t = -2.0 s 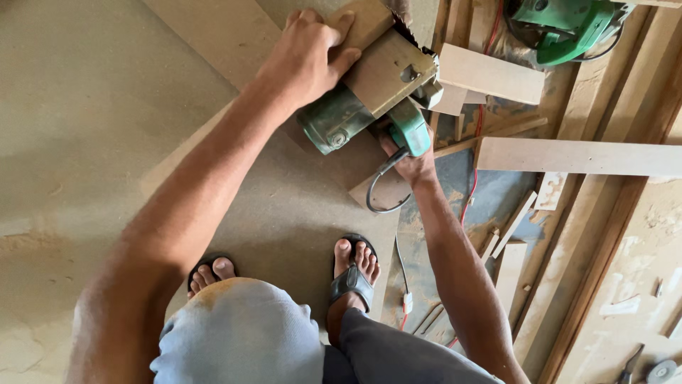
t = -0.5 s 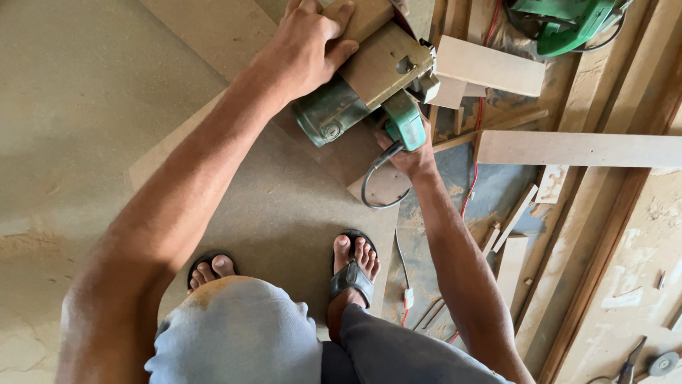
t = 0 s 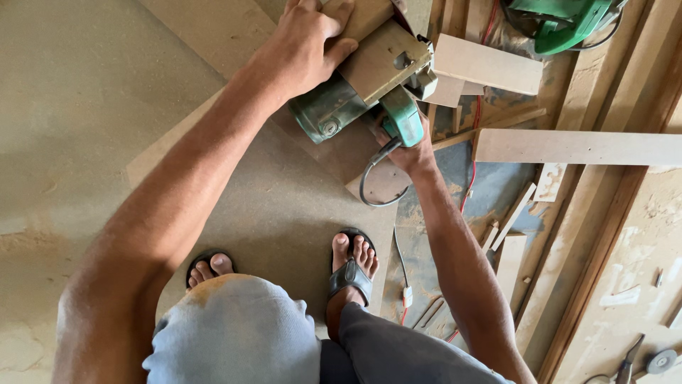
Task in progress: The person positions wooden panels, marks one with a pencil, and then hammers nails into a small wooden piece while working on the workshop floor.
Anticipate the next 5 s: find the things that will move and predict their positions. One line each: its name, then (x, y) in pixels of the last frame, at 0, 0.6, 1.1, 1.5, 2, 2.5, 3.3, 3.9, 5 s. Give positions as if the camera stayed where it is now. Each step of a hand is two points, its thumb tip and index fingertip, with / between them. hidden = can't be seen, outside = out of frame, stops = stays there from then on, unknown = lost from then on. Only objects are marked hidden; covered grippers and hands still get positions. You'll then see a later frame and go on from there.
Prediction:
long MDF strip: (239, 83) (240, 83) (240, 86) (249, 99) (253, 113) (265, 100) (270, 103) (267, 113) outside
green circular saw with metal base plate: (367, 79) (367, 77) (368, 79) (369, 83) (367, 76) (364, 78) (364, 77) (363, 80) (365, 50)
left hand: (354, 50)/(340, 34) (357, 52)/(344, 34) (362, 57)/(350, 36) (373, 65)/(364, 26) (334, 71)/(316, 56) (340, 41)/(320, 31) (348, 47)/(332, 35) (356, 57)/(345, 27) outside
right hand: (377, 134)/(383, 115) (378, 132)/(385, 108) (379, 133)/(380, 119) (379, 129)/(378, 117) (379, 128)/(382, 107) (379, 128)/(380, 110) (377, 129)/(377, 117) (374, 130)/(375, 115) (36, 150)/outside

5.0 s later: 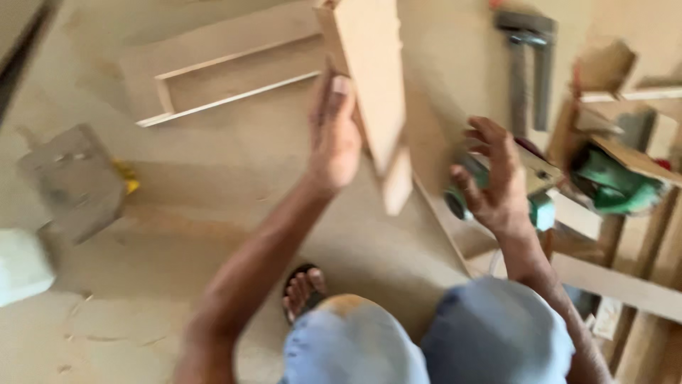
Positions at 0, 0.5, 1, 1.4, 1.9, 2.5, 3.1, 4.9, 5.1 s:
long MDF strip: (373, 91) (280, 73) (247, 77) (251, 76) (247, 78) (251, 79) (257, 74) (315, 40) (324, 44)
left hand: (343, 83)/(359, 45) (204, 111)/(183, 96) (196, 120)/(138, 100) (192, 119)/(144, 104) (192, 123)/(149, 107) (196, 124)/(154, 110) (192, 121)/(158, 114) (182, 135)/(136, 123) (183, 135)/(143, 119)
right hand: (453, 169)/(478, 119) (310, 109)/(292, 51) (276, 99)/(244, 72) (273, 99)/(242, 76) (228, 116)/(191, 96) (232, 118)/(198, 97) (227, 112)/(195, 93) outside (394, 0)/outside

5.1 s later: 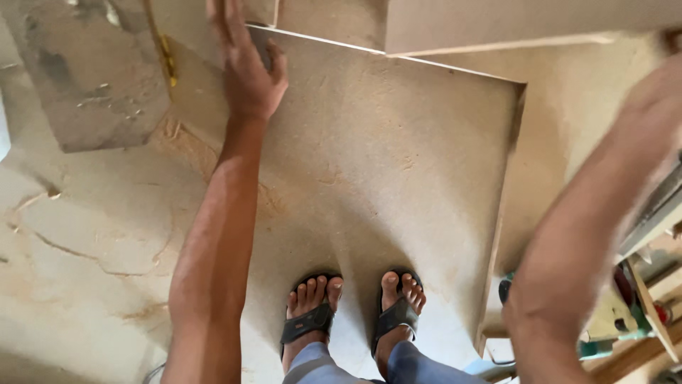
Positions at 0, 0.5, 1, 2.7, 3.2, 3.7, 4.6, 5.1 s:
long MDF strip: (511, 21) (419, 34) (414, 34) (425, 46) (426, 48) (421, 50) stops
left hand: (265, 43)/outside (279, 55)/outside (292, 37)/outside (301, 48)/(277, 3) (300, 37)/(291, 1) (295, 36)/(287, 4) stops
right hand: (666, 47)/outside (514, 62)/(498, 84) (335, 48)/outside (342, 68)/(345, 19) (520, 95)/(552, 60) (519, 85)/(542, 71) (514, 88)/(568, 58) (512, 91)/(558, 61)

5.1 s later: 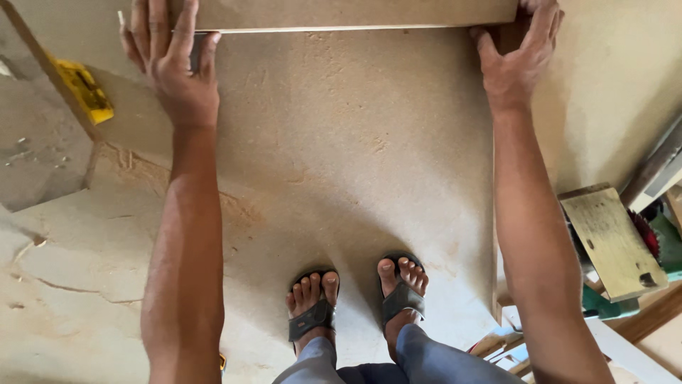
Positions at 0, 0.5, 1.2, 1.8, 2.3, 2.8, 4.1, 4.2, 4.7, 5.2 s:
long MDF strip: (368, 12) (429, 6) (370, 12) (381, 9) (404, 11) (417, 21) (368, 9) (369, 8) (370, 13) (349, 22)
left hand: (222, 36)/outside (223, 43)/(156, 3) (238, 59)/(163, 7) (264, 50)/(221, 16) (307, 72)/(272, 41) (242, 20)/outside (219, 37)/(178, 24) (212, 32)/(180, 26) unknown
right hand: (482, 41)/outside (498, 26)/(528, 10) outside (460, 65)/(517, 18) (395, 47)/outside (421, 65)/outside (363, 43)/outside (363, 43)/outside (357, 45)/outside (440, 44)/outside

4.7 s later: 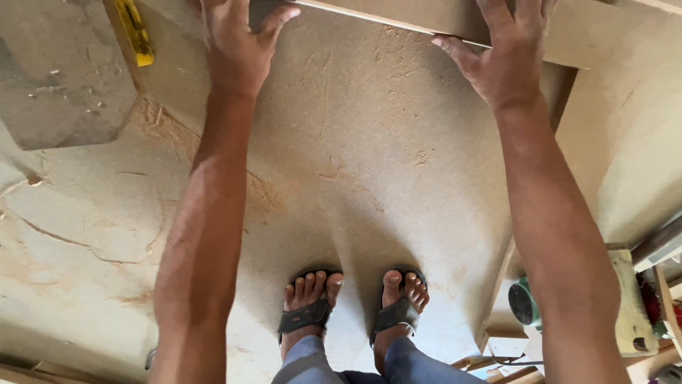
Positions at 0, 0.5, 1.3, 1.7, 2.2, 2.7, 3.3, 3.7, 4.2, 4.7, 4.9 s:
long MDF strip: (448, 15) (424, 19) outside outside outside (448, 6) (447, 10) (446, 11) outside outside outside
right hand: (430, 47)/outside (511, 66)/(567, 13) (555, 65)/(601, 23) (558, 65)/(601, 24) (554, 64)/(601, 25) (562, 63)/(602, 24) (556, 62)/(598, 27) (559, 61)/(598, 27) (541, 69)/(586, 42) (397, 81)/(444, 32) (352, 47)/outside

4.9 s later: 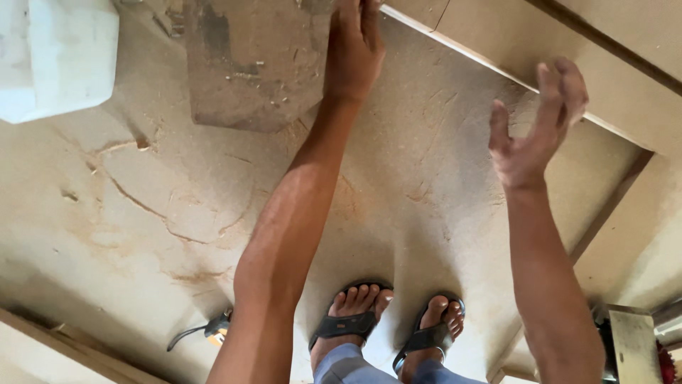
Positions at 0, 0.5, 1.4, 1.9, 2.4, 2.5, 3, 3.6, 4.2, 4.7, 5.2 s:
long MDF strip: (554, 59) (554, 59) (568, 69) (571, 69) (583, 81) (583, 81) (575, 81) (591, 84) (585, 86) (586, 88) (581, 84)
left hand: outside outside (396, 14)/outside (431, 45)/outside (432, 46)/outside (434, 55)/outside (445, 50)/outside (452, 52)/(470, 1) (443, 49)/outside (440, 50)/(462, 3) (447, 55)/(457, 3)
right hand: (494, 100)/(541, 65) (477, 77)/(534, 23) (458, 61)/(479, 9) (460, 59)/(487, 3) (459, 57)/(486, 16) (458, 56)/(484, 15) (511, 98)/(566, 55) (624, 149)/outside (628, 146)/outside stops

